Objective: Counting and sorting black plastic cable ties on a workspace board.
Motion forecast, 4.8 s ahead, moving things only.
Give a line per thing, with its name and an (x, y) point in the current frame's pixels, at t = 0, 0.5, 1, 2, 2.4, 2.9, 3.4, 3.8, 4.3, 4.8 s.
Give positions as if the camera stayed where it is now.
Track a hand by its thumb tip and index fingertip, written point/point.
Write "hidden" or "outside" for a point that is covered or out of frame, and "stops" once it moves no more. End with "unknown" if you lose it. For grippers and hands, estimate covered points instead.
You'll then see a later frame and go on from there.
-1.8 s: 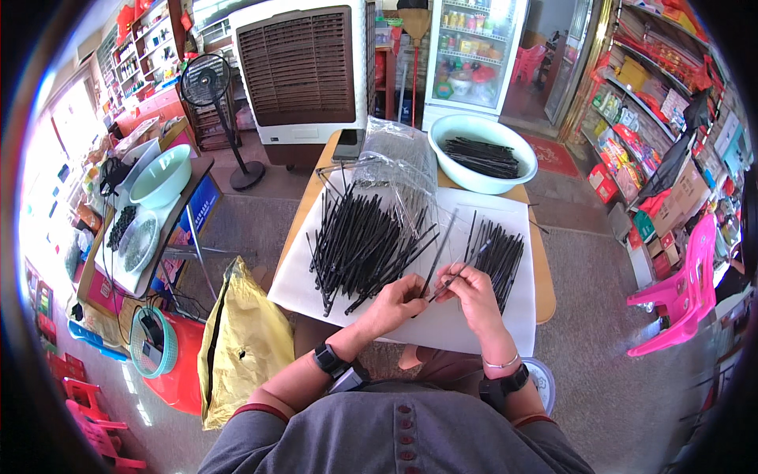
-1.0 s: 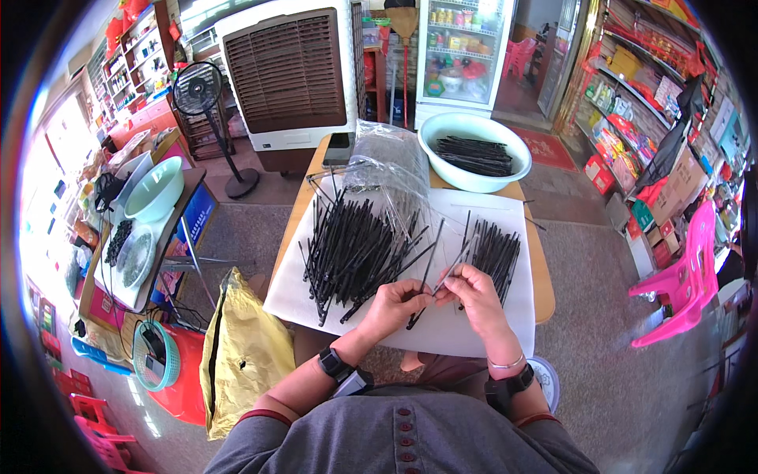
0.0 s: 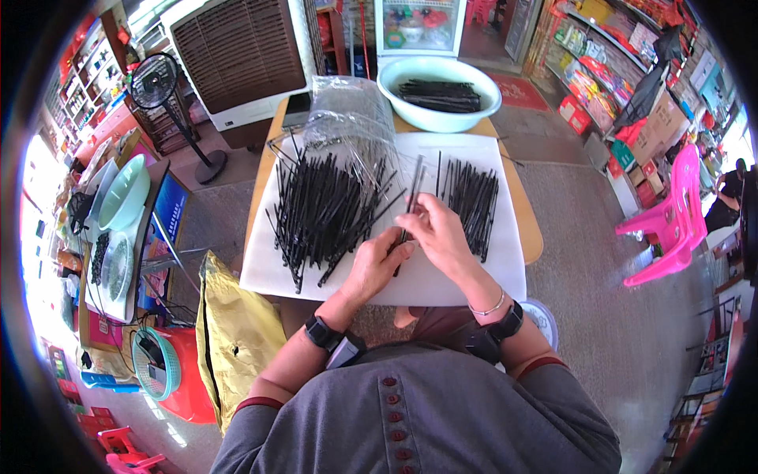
bundle of black plastic ties: (471, 204) (471, 204) (478, 211) (514, 197) (508, 182) (448, 59) (439, 98) (439, 98) hidden hidden
left hand: (410, 246)/(406, 241) (410, 243)/(410, 233) (481, 206)/(458, 211) (501, 232)/(490, 181) (494, 241)/(491, 204) (364, 207)/(372, 199) unknown
right hand: (405, 213)/(412, 206) (477, 192)/(489, 188) (483, 189)/(484, 200) (486, 214)/(507, 178) (486, 192)/(502, 171) (454, 76)/(456, 51) (429, 78)/(428, 74) (476, 90)/(473, 90) (395, 220)/(385, 214) (404, 224)/(401, 223)

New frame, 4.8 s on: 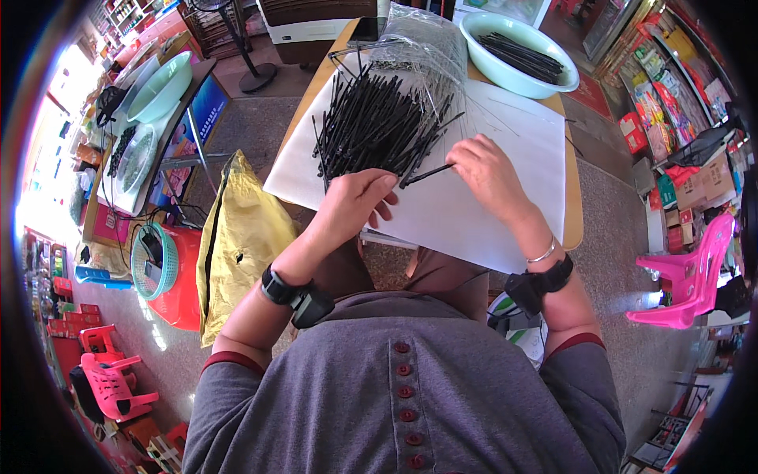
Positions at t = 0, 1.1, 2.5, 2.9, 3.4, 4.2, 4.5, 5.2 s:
hinged black plastic tie: (431, 173) (461, 144) (459, 131) (459, 128) (461, 137) (469, 146) (474, 147) (474, 153)
thin metal wire: hidden hidden hidden (516, 141) (492, 136) (487, 150) (485, 154) hidden
left hand: (392, 183)/(396, 184) (452, 178)/(454, 171) (448, 184)/(450, 172) (451, 178)/(452, 169) (450, 183)/(453, 164) (453, 189)/(457, 171) (454, 190)/(459, 174) (455, 193)/(458, 182)
right hand: (459, 166)/(456, 164) (477, 173)/(486, 173) (500, 181)/(493, 178) (503, 156)/(506, 155) (481, 148)/(482, 145) (475, 161)/(473, 154) (474, 158)/(470, 155) (469, 165)/(468, 164)

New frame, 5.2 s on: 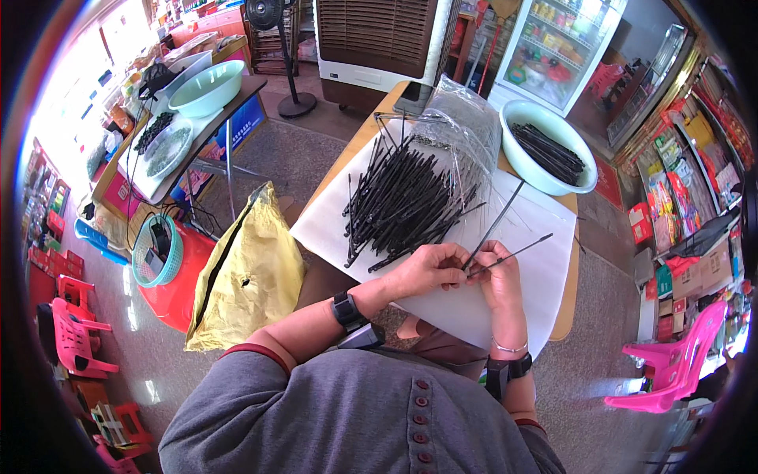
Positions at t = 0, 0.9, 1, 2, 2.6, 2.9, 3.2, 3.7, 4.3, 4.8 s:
hinged black plastic tie: (487, 243) (486, 245) (487, 245) (472, 250) (468, 249) (468, 250) (469, 246) (488, 242) (494, 239) (539, 282)
left hand: (463, 277)/(468, 266) (458, 274)/(470, 261) (458, 274)/(470, 261) (458, 256)/(452, 255) (459, 254)/(458, 255) (457, 252)/(458, 251) (457, 256)/(457, 255) (470, 254)/(470, 245) (476, 259)/(476, 250) (450, 254)/(455, 243)
right hand: (480, 252)/(480, 251) (485, 245)/(485, 244) (484, 246)/(484, 244) (485, 248)/(483, 240) (482, 248)/(473, 243) (489, 246)/(481, 239) (489, 245)/(480, 239) (491, 244)/(484, 247) (489, 243)/(487, 244) (535, 271)/(542, 267)

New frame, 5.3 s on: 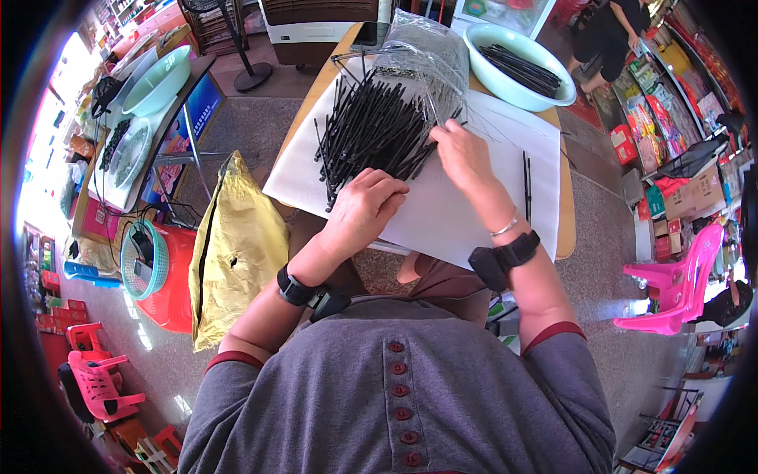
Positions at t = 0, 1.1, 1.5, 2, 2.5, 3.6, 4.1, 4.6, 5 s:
hinged black plastic tie: hidden (442, 195) (381, 208) (461, 184) (444, 157) (444, 155) (458, 165) (465, 172) (466, 171)
thin metal wire: hidden hidden hidden hidden (498, 180) (512, 183) (511, 169) (495, 172) (491, 171)
left hand: (400, 198)/(402, 189) (412, 202)/(401, 186) (354, 226)/(365, 201) (447, 207)/(454, 191) (437, 181)/(440, 166) (436, 192)/(441, 172) (440, 199)/(448, 175) (443, 203)/(453, 180) (443, 205)/(453, 181)
right hand: (445, 143)/(438, 140) (467, 187)/(466, 181) (495, 145)/(500, 130) (454, 146)/(459, 146) (500, 186)/(501, 177) (526, 200)/(517, 196) (507, 167)/(504, 165) (485, 176)/(481, 173) (483, 177)/(478, 173)

